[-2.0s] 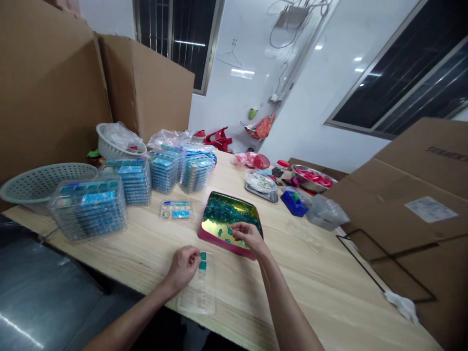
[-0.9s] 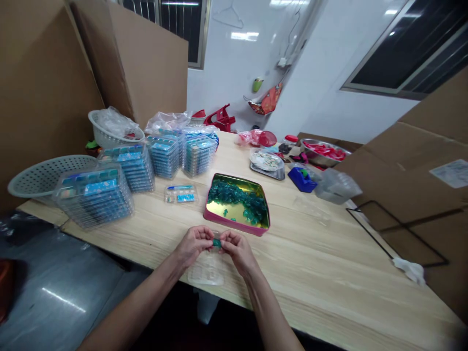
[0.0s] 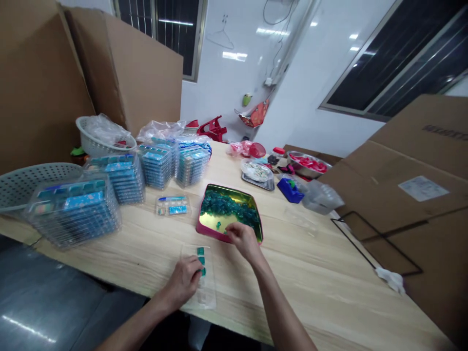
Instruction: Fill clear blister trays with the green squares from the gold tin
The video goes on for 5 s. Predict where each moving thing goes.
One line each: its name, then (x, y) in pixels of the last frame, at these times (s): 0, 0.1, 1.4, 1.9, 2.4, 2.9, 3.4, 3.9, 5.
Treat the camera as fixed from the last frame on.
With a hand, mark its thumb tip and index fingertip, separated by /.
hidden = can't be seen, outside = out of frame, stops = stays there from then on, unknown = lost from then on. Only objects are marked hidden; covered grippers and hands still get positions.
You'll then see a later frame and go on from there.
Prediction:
green square: hidden hidden (239, 221) (225, 232) (218, 257) (209, 265) (199, 277) stops
left hand: (198, 271)/(203, 278) (198, 271)/(203, 276) (219, 224)/(225, 222) (221, 234)/(225, 234) (215, 260)/(217, 257) (207, 267)/(206, 262) (196, 271)/(201, 275) (198, 276)/(203, 283) (202, 284)/(201, 275)
right hand: (228, 236)/(223, 235) (232, 231)/(226, 231) (242, 225)/(235, 220) (222, 238)/(219, 231) (213, 261)/(214, 256) (212, 268)/(215, 266) (208, 277)/(203, 277) (242, 236)/(234, 233) (205, 287)/(206, 282)

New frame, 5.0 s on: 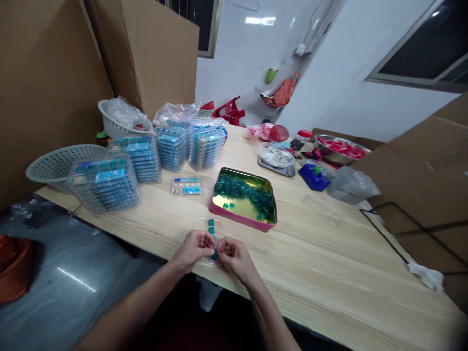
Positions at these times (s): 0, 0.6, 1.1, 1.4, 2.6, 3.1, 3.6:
clear blister tray for green squares: (208, 242) (208, 242) (196, 255) (184, 237) (186, 182) (186, 182) (120, 167)
blister tray with blue stationery: (186, 187) (186, 187) (186, 187) (186, 187) (187, 185) (187, 185) (119, 171)
green square: (212, 239) (212, 239) (200, 255) (189, 235) hidden hidden hidden
green square: (213, 248) (213, 248) (194, 264) (178, 234) hidden hidden hidden
green square: (214, 255) (215, 259) (187, 244) (169, 234) hidden hidden hidden
left hand: (214, 253)/(214, 245) (209, 263)/(216, 268) (189, 281)/(192, 278) (162, 236)/(169, 231) (175, 178)/(172, 179) (175, 182)/(175, 184) (85, 169)/(89, 165)
right hand: (217, 256)/(218, 252) (220, 256)/(214, 258) (216, 250)/(201, 237) (208, 236)/(199, 229) (198, 175)/(200, 175) (200, 178)/(199, 181) (147, 159)/(145, 155)

